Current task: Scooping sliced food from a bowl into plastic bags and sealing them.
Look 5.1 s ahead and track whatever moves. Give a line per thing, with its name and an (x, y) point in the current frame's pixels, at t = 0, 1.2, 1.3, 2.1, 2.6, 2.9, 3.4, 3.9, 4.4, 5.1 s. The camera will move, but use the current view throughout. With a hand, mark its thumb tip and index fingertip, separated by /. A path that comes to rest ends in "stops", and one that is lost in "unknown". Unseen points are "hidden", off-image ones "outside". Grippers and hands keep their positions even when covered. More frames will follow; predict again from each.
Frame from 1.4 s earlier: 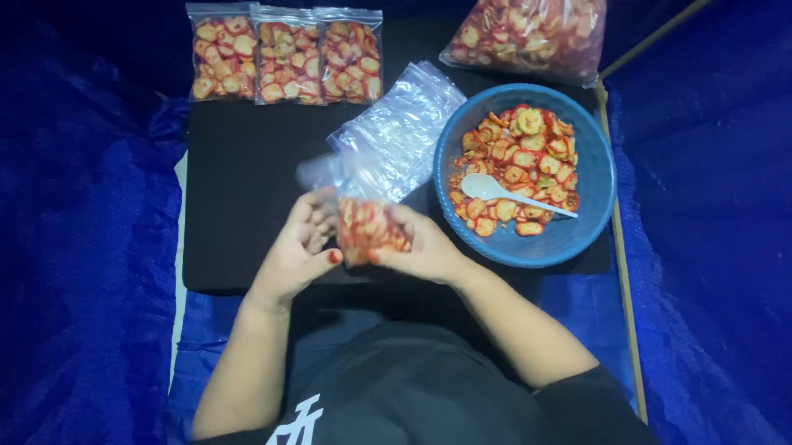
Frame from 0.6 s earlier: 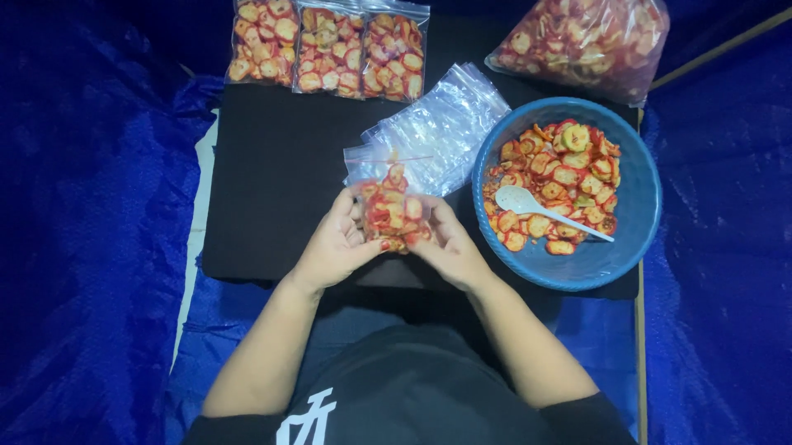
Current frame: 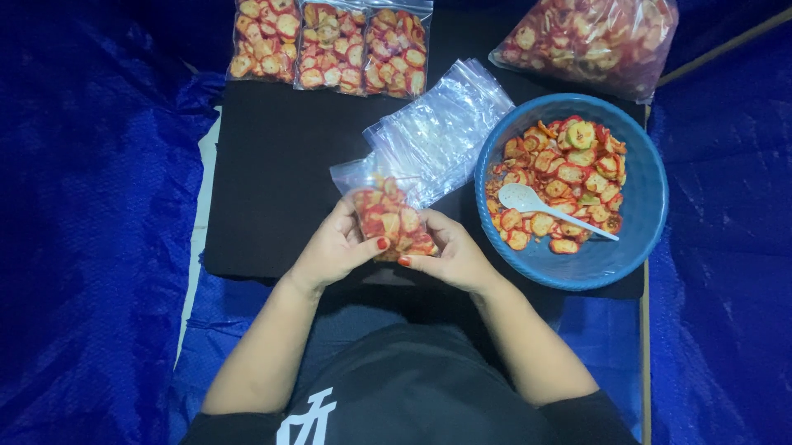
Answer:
small zip bag of sliced snacks: (387, 218) (394, 219) (395, 219) (386, 205) (383, 221) (388, 239) (395, 253) (400, 256) stops
left hand: (388, 243)/(377, 195) (391, 237)/(382, 178) (392, 239)/(382, 178) (386, 246)/(352, 164) (368, 212)/(368, 188) (381, 233)/(381, 212) (394, 244)/(392, 229) (410, 259)/(403, 241) (402, 267)/(399, 250) (406, 265)/(406, 255)
right hand: (400, 262)/(402, 227) (413, 230)/(406, 210) (414, 226)/(408, 201) (411, 241)/(409, 197) (395, 256)/(403, 202) (398, 239)/(407, 197) (400, 242)/(397, 235) (403, 250)/(398, 244) (406, 261)/(402, 254) (408, 260)/(405, 257)

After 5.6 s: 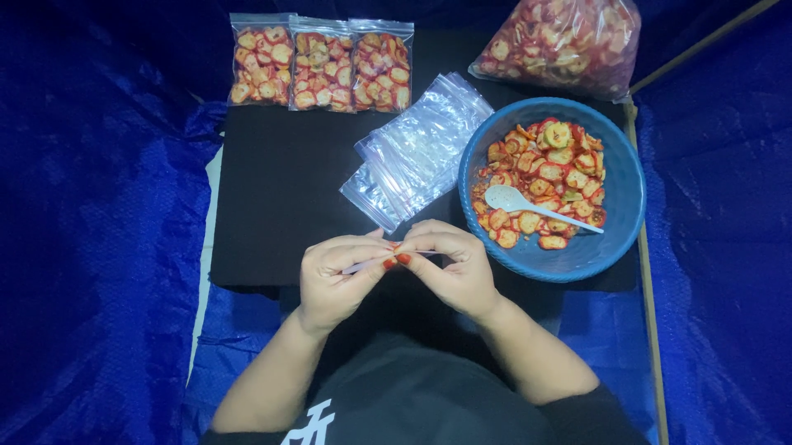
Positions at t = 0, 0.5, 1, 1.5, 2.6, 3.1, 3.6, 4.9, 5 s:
small zip bag of sliced snacks: (394, 255) (391, 252) (386, 228) (372, 236) (391, 62) (442, 60) (438, 74) stops
stack of empty clear zip bags: (416, 148) (416, 148) (416, 148) (416, 148) (419, 151) (437, 150) (432, 161) (433, 172) (431, 173)
left hand: (399, 259)/(396, 254) (377, 247)/(377, 247) (368, 250)/(363, 209) (353, 249)/(365, 224) (390, 59)/(399, 48) (428, 53)/(424, 24) (392, 184)/(386, 165) (431, 114)/(422, 74) (422, 111)/(418, 71)
right hand: (397, 258)/(394, 255) (383, 274)/(397, 200) (389, 253)/(397, 204) (387, 250)/(398, 195) (383, 248)/(378, 210) (386, 247)/(381, 214) (386, 248)/(385, 217) (390, 258)/(395, 214) (390, 257)/(396, 214)

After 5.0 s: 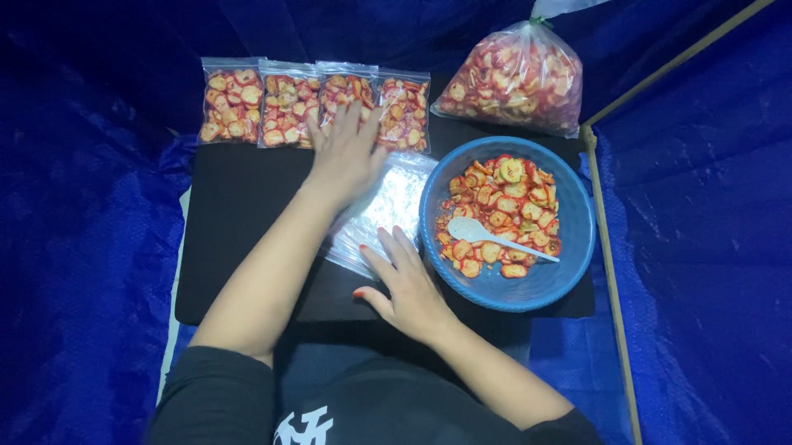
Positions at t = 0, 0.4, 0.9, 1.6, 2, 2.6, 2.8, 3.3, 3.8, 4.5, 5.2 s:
clear zip bag: hidden hidden (367, 230) (382, 242) (348, 264) (358, 296) (357, 302) (398, 290) (399, 285) (402, 273) (409, 264)
left hand: (386, 148)/(381, 111) (355, 251)/(337, 219) (361, 268)/(371, 270) (382, 230)/(354, 207) (353, 225)/(347, 214) (352, 263)/(352, 273) (356, 268)/(358, 279) (423, 345)/(391, 229) (421, 310)/(395, 229) (421, 303)/(410, 235) (421, 296)/(417, 224)
right hand: (356, 290)/(362, 248) (376, 282)/(367, 274) (450, 347)/(443, 330) (397, 308)/(392, 296) (393, 314)/(385, 302) (424, 291)/(422, 258) (422, 296)/(422, 258) (415, 282)/(421, 253) (418, 271)/(403, 271) (455, 278)/(430, 264) (505, 255)/(507, 256)

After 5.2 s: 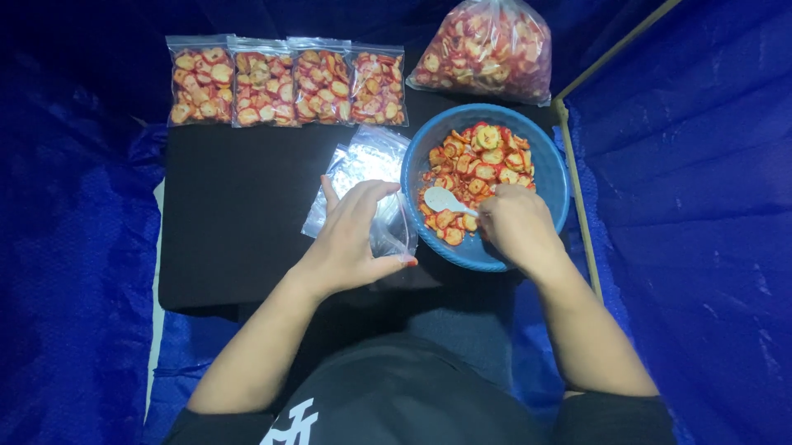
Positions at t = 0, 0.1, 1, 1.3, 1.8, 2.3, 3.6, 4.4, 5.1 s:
clear zip bag: (394, 227) (393, 227) (401, 229) (407, 237) (411, 240) (408, 241) (415, 243) (407, 236) (397, 221)
white plastic spoon: (463, 208) (461, 211) (485, 221) (446, 223) (447, 230) (444, 236) (444, 250) (440, 219) (439, 226)
left hand: (407, 259)/(399, 188) (408, 259)/(400, 188) (418, 260)/(405, 184) (420, 264)/(410, 187) (423, 262)/(415, 194) (419, 264)/(415, 200) (422, 267)/(426, 201) (424, 265)/(422, 196) (412, 244)/(418, 195)
right hand: (486, 221)/(488, 221) (484, 223)/(488, 222) (523, 246)/(498, 234) (482, 247)/(462, 237) (483, 256)/(463, 243) (474, 248)/(464, 249) (486, 258)/(466, 255) (476, 243)/(453, 231) (476, 238)/(452, 231)

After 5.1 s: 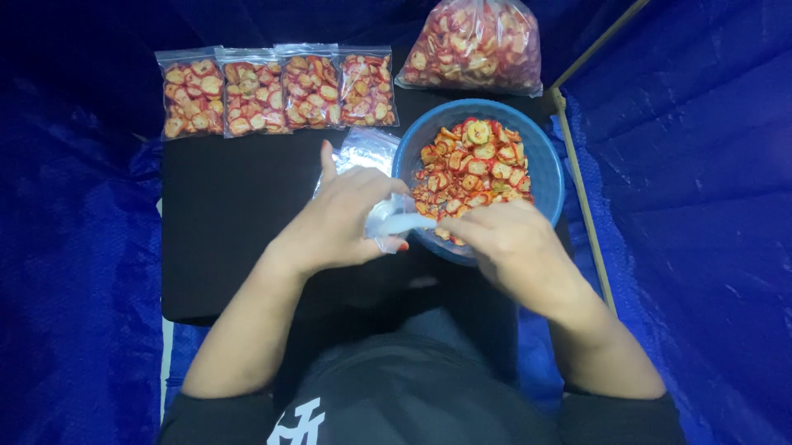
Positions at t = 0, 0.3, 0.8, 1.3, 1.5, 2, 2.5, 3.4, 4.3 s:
clear zip bag: (389, 221) (382, 187) (366, 189) (393, 200) (397, 205) (394, 201) stops
white plastic spoon: (431, 224) (472, 196) (473, 219) (464, 226) (468, 223) (478, 205) (484, 178) (496, 202) (483, 185)
left hand: (405, 243)/(407, 194) (405, 225)/(397, 146) (399, 220)/(375, 147) (423, 242)/(408, 164) (426, 257)/(409, 170) (425, 253)/(404, 167) (426, 242)/(401, 168) (425, 235)/(401, 170) (425, 234)/(402, 173)
right hand: (468, 234)/(444, 228) (514, 214)/(493, 204) (500, 234)/(485, 229) (492, 233)/(478, 230) (494, 227)/(481, 225) (514, 216)/(494, 212) (516, 200)/(491, 187) (516, 219)/(513, 219) (509, 193)/(501, 191)

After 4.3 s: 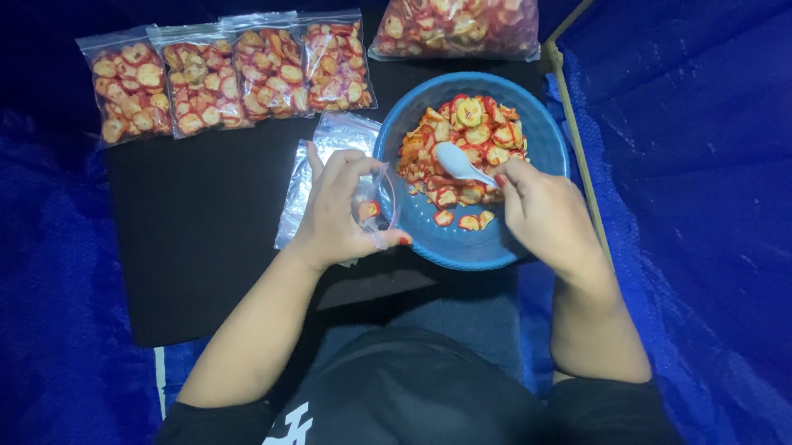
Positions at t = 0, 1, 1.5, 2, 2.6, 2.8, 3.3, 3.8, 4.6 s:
white plastic spoon: (478, 174) (489, 212) (457, 215) (475, 200) (478, 194) (472, 200) (454, 205) (451, 206) (438, 185)
right hand: (508, 183)/(498, 180) (521, 228)/(507, 224) (482, 225)/(471, 225) (501, 213)/(490, 207) (506, 202)/(492, 200) (499, 212)/(489, 212) (477, 219)/(475, 221) (475, 210)/(463, 206) (471, 216)/(455, 192)

